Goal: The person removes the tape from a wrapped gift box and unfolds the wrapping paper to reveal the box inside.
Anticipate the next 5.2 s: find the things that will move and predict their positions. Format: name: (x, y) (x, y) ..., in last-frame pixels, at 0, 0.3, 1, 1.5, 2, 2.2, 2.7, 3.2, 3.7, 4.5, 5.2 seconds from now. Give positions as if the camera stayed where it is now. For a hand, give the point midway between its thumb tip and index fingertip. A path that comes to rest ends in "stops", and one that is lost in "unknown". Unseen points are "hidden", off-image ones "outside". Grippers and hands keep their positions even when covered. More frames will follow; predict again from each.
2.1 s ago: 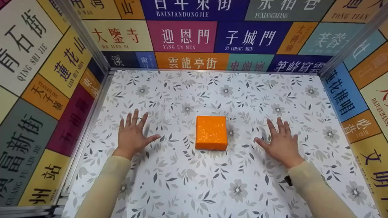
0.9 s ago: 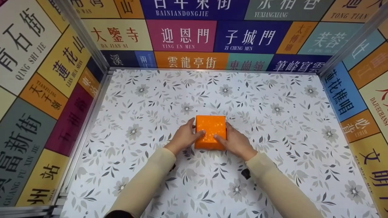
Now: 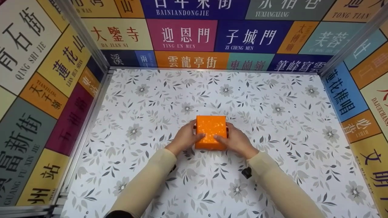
left hand: (205, 124) (206, 125) (204, 119) (199, 113) (201, 114) (203, 117) (203, 121) (202, 123) (203, 127) (206, 130) (206, 130)
right hand: (223, 127) (225, 125) (230, 115) (231, 114) (232, 115) (230, 115) (228, 118) (226, 124) (225, 129) (219, 133) (221, 134)

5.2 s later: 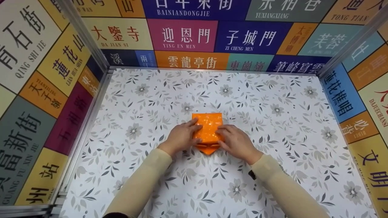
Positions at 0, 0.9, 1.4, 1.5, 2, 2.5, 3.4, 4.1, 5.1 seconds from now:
right hand: (220, 134) (216, 145) (223, 128) (222, 126) (221, 124) (221, 126) (219, 129) (218, 133) (220, 139)

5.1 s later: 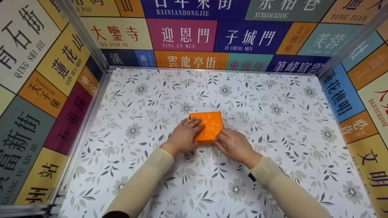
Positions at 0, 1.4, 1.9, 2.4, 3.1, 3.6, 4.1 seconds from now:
right hand: (220, 139) (221, 149) (222, 146) (223, 140) (223, 126) stops

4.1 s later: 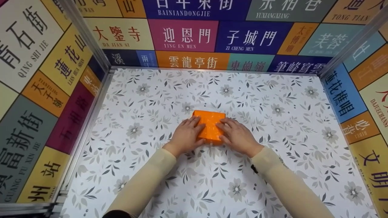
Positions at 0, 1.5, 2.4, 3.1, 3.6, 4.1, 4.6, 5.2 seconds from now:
right hand: (221, 127) (222, 129) (222, 131) (218, 131) (215, 133) stops

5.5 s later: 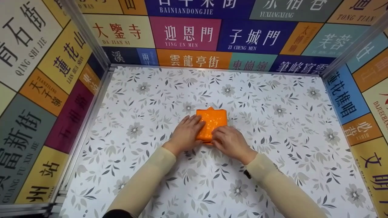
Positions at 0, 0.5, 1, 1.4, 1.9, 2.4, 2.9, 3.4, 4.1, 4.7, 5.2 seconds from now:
orange wrapping paper: (211, 125) (211, 126) (212, 128) (211, 128) (211, 128) (211, 128) (213, 128) (216, 128) (227, 129) (231, 132) (231, 133)
right hand: (216, 137) (217, 141) (219, 139) (218, 132) (215, 129) (216, 129) (220, 126) (226, 127) (256, 124) (254, 138) (250, 141)

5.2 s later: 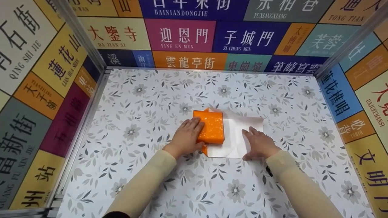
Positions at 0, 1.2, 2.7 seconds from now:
orange wrapping paper: (228, 133) (227, 133) (209, 135)
left hand: (207, 129) (214, 128) (166, 133)

